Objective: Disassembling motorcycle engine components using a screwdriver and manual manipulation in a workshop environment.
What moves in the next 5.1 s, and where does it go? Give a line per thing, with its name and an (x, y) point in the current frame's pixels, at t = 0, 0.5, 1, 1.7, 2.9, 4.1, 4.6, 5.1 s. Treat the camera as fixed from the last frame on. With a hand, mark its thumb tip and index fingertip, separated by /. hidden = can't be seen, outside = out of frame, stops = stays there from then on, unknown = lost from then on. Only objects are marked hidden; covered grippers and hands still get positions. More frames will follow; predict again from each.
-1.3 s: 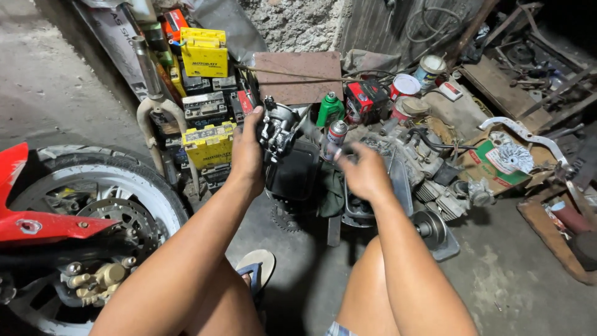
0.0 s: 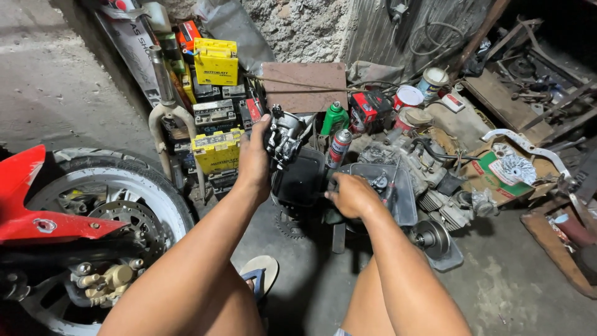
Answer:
silver metal carburetor: (284, 137) (286, 138) (286, 139) (288, 138) (287, 138) (298, 129) (300, 142) (301, 146)
small dark-handled cleaning brush: (318, 191) (318, 186) (317, 184) (320, 181) (318, 175) (324, 161) (334, 146) (345, 145)
left hand: (268, 115)/(265, 132) (270, 114)/(266, 131) (268, 121)/(264, 136) (268, 121)/(263, 136) (267, 123)/(261, 137) (282, 98)/(282, 119) (283, 115)/(295, 127) (286, 121)/(290, 136)
right hand: (331, 194)/(335, 188) (330, 192)/(335, 174) (330, 182)/(332, 177) (331, 186)/(334, 175) (332, 178)/(337, 175) (337, 173)/(335, 169) (342, 159)/(341, 168) (354, 159)/(353, 176)

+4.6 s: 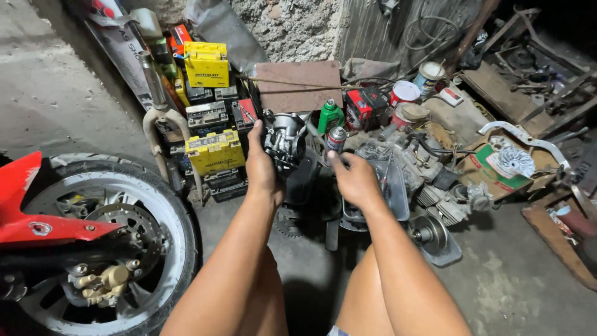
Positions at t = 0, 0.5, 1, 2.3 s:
right hand: (330, 156)/(331, 165) (341, 156)/(340, 173) (334, 155)/(333, 163) (326, 154)/(325, 153)

